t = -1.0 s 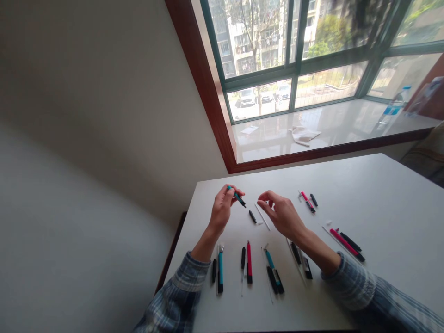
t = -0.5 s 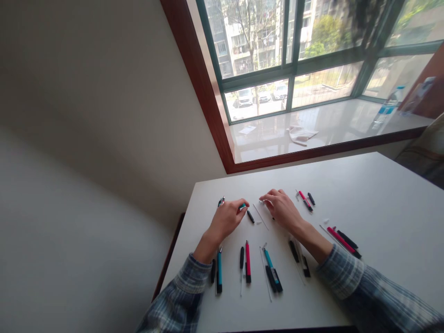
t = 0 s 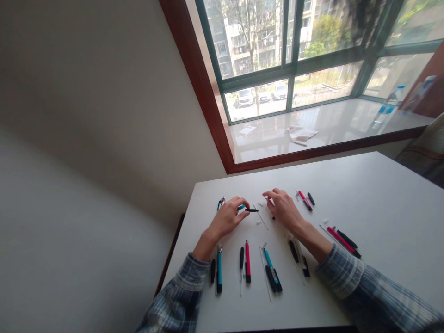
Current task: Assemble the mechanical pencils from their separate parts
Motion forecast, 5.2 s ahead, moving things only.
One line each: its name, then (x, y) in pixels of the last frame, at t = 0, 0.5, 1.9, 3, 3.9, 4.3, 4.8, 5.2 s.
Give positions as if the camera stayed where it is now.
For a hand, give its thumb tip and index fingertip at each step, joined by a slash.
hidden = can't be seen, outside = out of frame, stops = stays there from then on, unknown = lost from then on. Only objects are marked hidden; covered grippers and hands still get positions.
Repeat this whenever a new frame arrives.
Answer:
black pencil grip section: (252, 210) (249, 206) (247, 204) (247, 206) (248, 206) (249, 207) (248, 204) (242, 198)
silver cone pencil tip: (263, 203) (252, 206) (254, 201) (254, 204) (256, 204) (256, 206) (255, 201) hidden
left hand: (249, 213)/(250, 211) (253, 204)/(252, 203) (255, 206)/(252, 204) (256, 207)/(254, 204) (257, 208)/(254, 206) (256, 209)/(253, 208) (253, 207)/(252, 205) (242, 199)/(250, 195)
right hand: (269, 199)/(262, 196) (252, 206)/(249, 206) (256, 203)/(255, 198) (254, 201)/(257, 208) (255, 201)/(259, 208) (256, 201)/(263, 212) (259, 195)/(258, 208) (260, 214)/(256, 209)

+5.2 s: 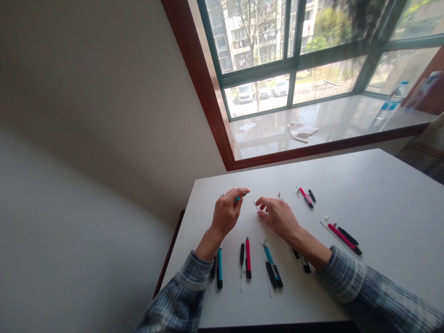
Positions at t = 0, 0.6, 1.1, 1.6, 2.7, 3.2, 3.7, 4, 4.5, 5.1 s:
teal pencil barrel with black clip: (237, 200) (232, 198) (229, 197) (234, 200) (238, 203) (236, 202) (234, 201) (233, 201) (223, 196) (226, 197)
thin white refill tube: (259, 210) (261, 198) (272, 188) (263, 200) (263, 195) (257, 192) (287, 178) (266, 195) (261, 196) (257, 197)
tiny metal spring: hidden (261, 202) (261, 202) hidden hidden hidden (271, 176) (252, 197) (240, 190) (245, 193)
left hand: (243, 196)/(250, 193) (240, 191)/(244, 190) (241, 193)/(243, 192) (250, 199)/(250, 197) (246, 202)/(248, 196) (244, 202)/(245, 196) (252, 199)/(249, 194) (254, 200)/(252, 199) (240, 188)/(240, 192) (245, 191)/(243, 194)
right hand: (261, 211)/(256, 207) (265, 201)/(257, 197) (270, 193)/(267, 187) (262, 201)/(262, 201) (261, 197)/(258, 187) (258, 193)/(257, 193) (273, 176)/(273, 182) (251, 198)/(253, 205) (261, 195)/(255, 199) (258, 199)/(250, 199)

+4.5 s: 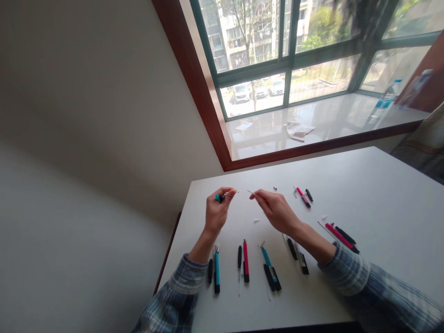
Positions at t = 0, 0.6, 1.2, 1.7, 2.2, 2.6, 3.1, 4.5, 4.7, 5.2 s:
teal pencil barrel with black clip: (219, 198) (222, 199) (229, 201) (225, 197) (226, 197) (219, 200) (221, 200) (233, 203) (236, 205) (226, 200)
black pencil grip section: hidden hidden hidden hidden (238, 194) (234, 189) (238, 191) (251, 203) (253, 203) (240, 191)
thin white refill tube: (257, 197) (253, 198) (255, 197) (261, 191) (255, 194) (250, 200) (246, 198) (258, 197) (260, 193) (238, 182)
tiny metal spring: (237, 191) (241, 194) (247, 193) (254, 184) (250, 187) (244, 193) hidden hidden hidden hidden
left hand: (236, 190)/(236, 193) (241, 193)/(239, 195) (247, 197)/(243, 188) (237, 190)/(239, 191) (240, 191)/(241, 191) (231, 188)/(230, 186) (235, 189)/(234, 186) (252, 207)/(250, 205) (255, 208)/(255, 204) (246, 197)/(243, 193)
right hand: (258, 196)/(252, 200) (255, 200)/(247, 200) (255, 200)/(248, 199) (260, 191)/(254, 195) (255, 196)/(250, 195) (251, 202)/(246, 201) (251, 204)/(246, 203) (258, 194)/(259, 187) (257, 198)/(258, 190) (256, 224)/(252, 217)

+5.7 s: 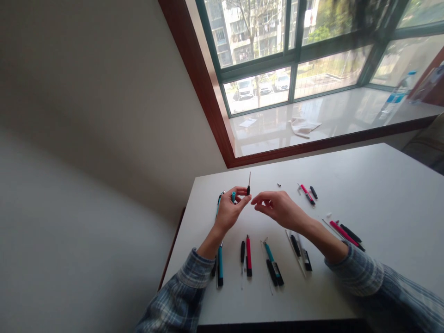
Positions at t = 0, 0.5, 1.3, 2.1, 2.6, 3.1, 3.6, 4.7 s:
teal pencil barrel with black clip: (234, 198) (246, 204) (246, 203) (238, 197) (236, 186) (233, 186) (235, 188) (244, 194)
black pencil grip section: (248, 191) hidden hidden (258, 190) (260, 189) (262, 189) (263, 190) (263, 193)
thin white refill tube: (250, 182) (265, 188) (264, 189) (260, 182) (253, 185) (253, 185) (253, 189) hidden
left hand: (252, 196)/(250, 192) (260, 204)/(260, 201) (262, 204)/(263, 202) (252, 196)/(247, 192) (242, 187)/(246, 182) (234, 187)/(237, 188) (235, 190)/(239, 190) (245, 197)/(248, 195)
right hand: (255, 207)/(252, 207) (255, 200)/(251, 195) (253, 202)/(249, 203) (258, 192)/(256, 190) (260, 191)/(255, 190) (262, 191)/(256, 189) (264, 192)/(257, 190) (260, 194)/(257, 189)

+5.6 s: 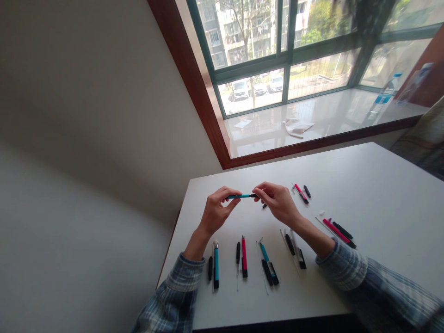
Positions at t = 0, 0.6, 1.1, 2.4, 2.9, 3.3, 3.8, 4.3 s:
right hand: (255, 190)/(253, 194) (252, 192)/(256, 198) (253, 194)/(251, 195) (255, 193)/(254, 195) (254, 191)/(258, 203) (253, 195)/(254, 194) (256, 191)/(254, 191) (256, 191)/(256, 201)

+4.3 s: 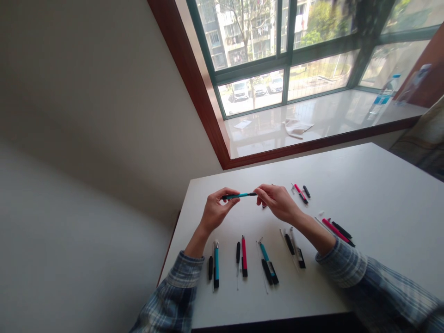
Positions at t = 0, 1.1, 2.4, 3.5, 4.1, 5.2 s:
teal pencil barrel with black clip: (235, 196) (249, 201) (246, 191) (245, 194) (245, 194) (284, 188)
black pencil grip section: (255, 194) hidden (225, 185) (227, 185) (225, 186) (283, 208)
silver cone pencil tip: hidden hidden (217, 182) (220, 182) (218, 182) (282, 218)
left hand: (241, 198)/(240, 195) (246, 206)/(256, 197) (231, 187)/(230, 185) (232, 188)/(233, 185) (232, 188)/(232, 185) (234, 193)/(238, 185)
right hand: (256, 190)/(256, 201) (251, 192)/(259, 212) (250, 195)/(252, 194) (250, 194)/(248, 206) (250, 195)/(252, 202) (282, 176)/(284, 177)

